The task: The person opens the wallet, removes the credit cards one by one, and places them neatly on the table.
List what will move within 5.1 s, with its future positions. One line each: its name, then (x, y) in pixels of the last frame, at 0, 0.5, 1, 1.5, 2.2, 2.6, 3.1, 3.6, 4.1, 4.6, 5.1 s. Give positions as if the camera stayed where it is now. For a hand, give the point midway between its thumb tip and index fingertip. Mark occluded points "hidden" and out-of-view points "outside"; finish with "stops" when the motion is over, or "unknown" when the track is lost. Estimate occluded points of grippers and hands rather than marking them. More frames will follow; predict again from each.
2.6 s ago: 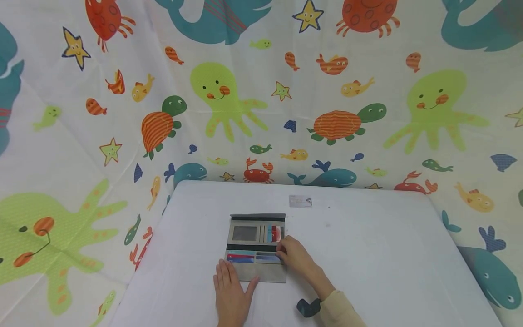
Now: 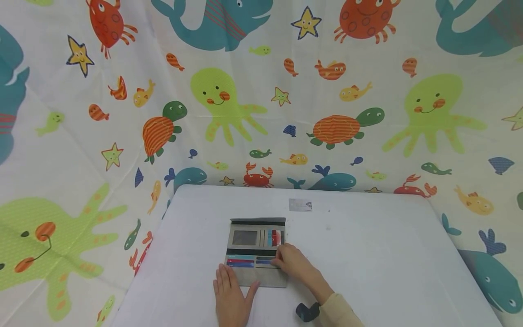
blue VIP card: (266, 262) (266, 262) (267, 261) (267, 260) (269, 257) (270, 255) (272, 253) (279, 246) (293, 242) (300, 236) (302, 231)
right hand: (269, 265) (270, 264) (270, 259) (271, 261) (271, 256) (271, 255) (272, 254) (280, 245) (293, 241) (303, 238) (306, 231)

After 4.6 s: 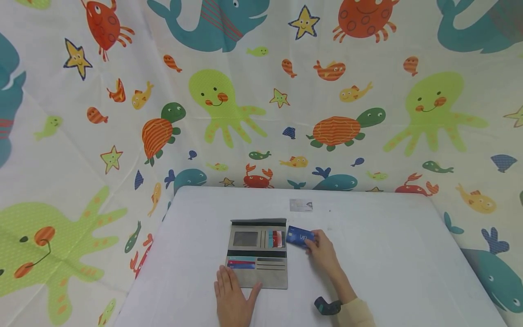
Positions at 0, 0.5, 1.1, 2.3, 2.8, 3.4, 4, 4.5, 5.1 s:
blue VIP card: (301, 237) (303, 231) (303, 224) (302, 220) stops
right hand: (304, 239) (307, 232) (307, 223) stops

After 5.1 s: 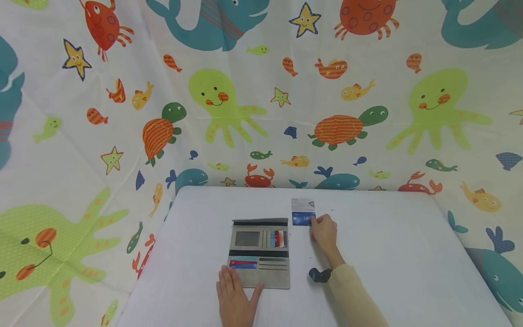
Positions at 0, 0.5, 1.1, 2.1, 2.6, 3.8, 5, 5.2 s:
right hand: (311, 221) (310, 223) (305, 227) (291, 240) (285, 250) (276, 260) (275, 258) (276, 256)

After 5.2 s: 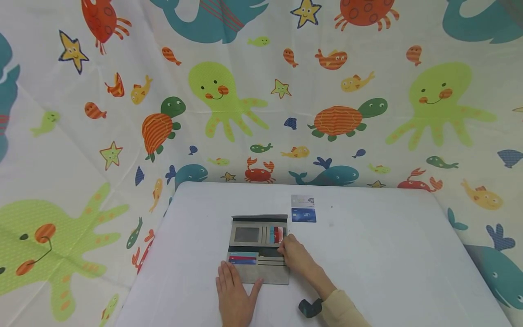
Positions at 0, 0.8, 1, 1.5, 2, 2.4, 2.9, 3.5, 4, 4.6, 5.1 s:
black credit card: (270, 253) (274, 249) (275, 247) (275, 247) (277, 246) (276, 246) (277, 246) (280, 242) (287, 241) (295, 240) (302, 236)
right hand: (275, 252) (277, 251) (279, 250) (278, 247) (278, 247) (278, 247) (278, 245) (282, 238) (290, 239) (301, 239) (309, 234)

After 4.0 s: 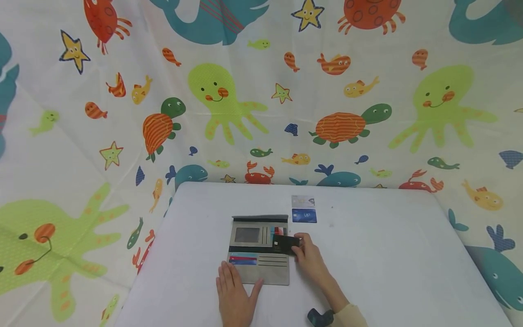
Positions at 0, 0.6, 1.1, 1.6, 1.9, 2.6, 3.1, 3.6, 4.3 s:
black credit card: (286, 245) (294, 245) (301, 240) (302, 238) stops
right hand: (290, 243) (300, 244) (308, 239) stops

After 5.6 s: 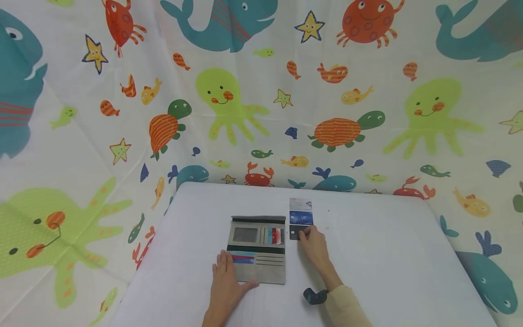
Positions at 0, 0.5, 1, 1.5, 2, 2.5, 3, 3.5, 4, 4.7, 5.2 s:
blue credit card: (243, 262) (243, 262) (243, 262) (243, 262) (243, 262) (243, 262) (237, 256) (237, 253) (235, 253) (236, 253) (237, 249)
right hand: (298, 234) (286, 233) (271, 234) (247, 247) (241, 257) (241, 256) (242, 255) (243, 252) (242, 253) (243, 250) (244, 243)

